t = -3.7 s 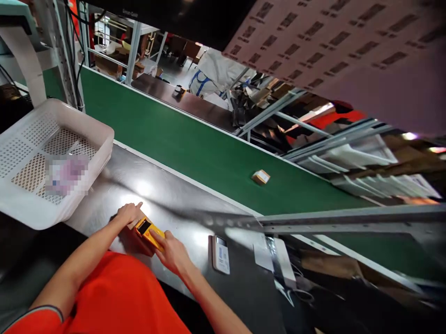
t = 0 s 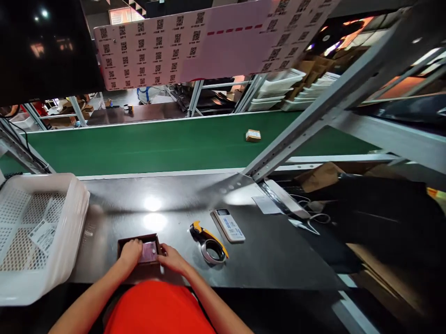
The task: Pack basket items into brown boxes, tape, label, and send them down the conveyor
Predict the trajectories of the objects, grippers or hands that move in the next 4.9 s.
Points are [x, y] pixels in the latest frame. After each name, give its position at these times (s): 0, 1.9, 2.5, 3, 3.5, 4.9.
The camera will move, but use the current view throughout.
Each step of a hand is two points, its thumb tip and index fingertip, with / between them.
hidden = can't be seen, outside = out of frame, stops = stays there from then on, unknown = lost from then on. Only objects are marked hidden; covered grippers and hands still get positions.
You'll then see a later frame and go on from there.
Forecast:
small brown cardboard box: [139, 252] [147, 260] [134, 262] [132, 263] hidden [142, 268]
yellow tape dispenser: [210, 244] hidden [140, 263] [136, 265] [137, 258] [133, 259]
left hand: [139, 249]/[142, 245] [135, 264]/[140, 250] [119, 257]/[123, 254] [128, 253]/[133, 261] unknown

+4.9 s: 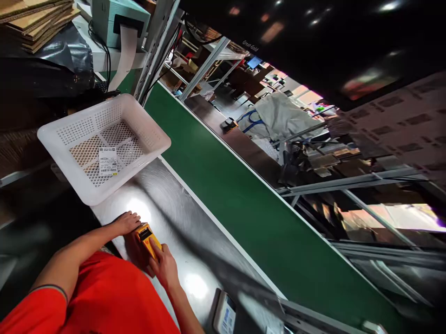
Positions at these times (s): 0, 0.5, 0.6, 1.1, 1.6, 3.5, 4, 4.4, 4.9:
small brown cardboard box: [139, 247] [141, 246] [140, 243] [145, 241] [149, 246] hidden hidden [182, 259] [182, 259]
yellow tape dispenser: [149, 242] [149, 241] [149, 241] [161, 262] [171, 278] hidden hidden [227, 333] [227, 333]
white shipping label: [108, 161] [108, 161] [108, 161] [108, 161] [108, 161] [101, 150] [137, 197] [178, 247] [175, 263]
left hand: [136, 225]/[140, 225] [133, 243]/[149, 223] [133, 242]/[149, 225] [133, 240]/[147, 221] [153, 220]/[147, 218] [105, 157]/[109, 140] unknown
right hand: [154, 257]/[149, 238] [153, 258]/[149, 239] [152, 257]/[150, 238] [164, 279]/[160, 260] [174, 304]/[168, 276] unknown

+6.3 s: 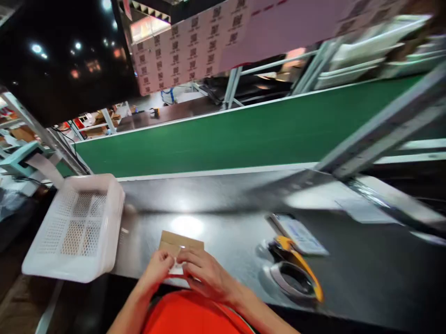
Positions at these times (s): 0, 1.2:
white shipping label: [177, 266] [182, 255]
left hand: [175, 256]/[172, 264] [167, 276]/[170, 275]
right hand: [185, 276]/[182, 283] [185, 249]/[178, 236]

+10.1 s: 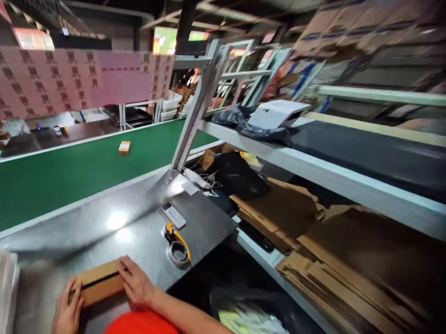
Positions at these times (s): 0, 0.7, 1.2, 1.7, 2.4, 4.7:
yellow tape dispenser: [177, 247] [170, 253] [100, 293] [103, 292] [95, 297] [152, 271]
long brown cardboard box: [100, 283] [108, 286] [100, 293] [91, 303] [93, 300] [108, 291]
left hand: [77, 297]/[81, 283] [83, 303]/[89, 284] [84, 307]/[89, 286] [81, 294]/[96, 291] [81, 292]/[86, 300] [75, 272]/[75, 290]
right hand: [124, 289]/[116, 270] [171, 247]/[172, 247] [119, 286]/[112, 280] [124, 287]/[113, 283] [120, 296]/[102, 294] [171, 277]/[155, 272]

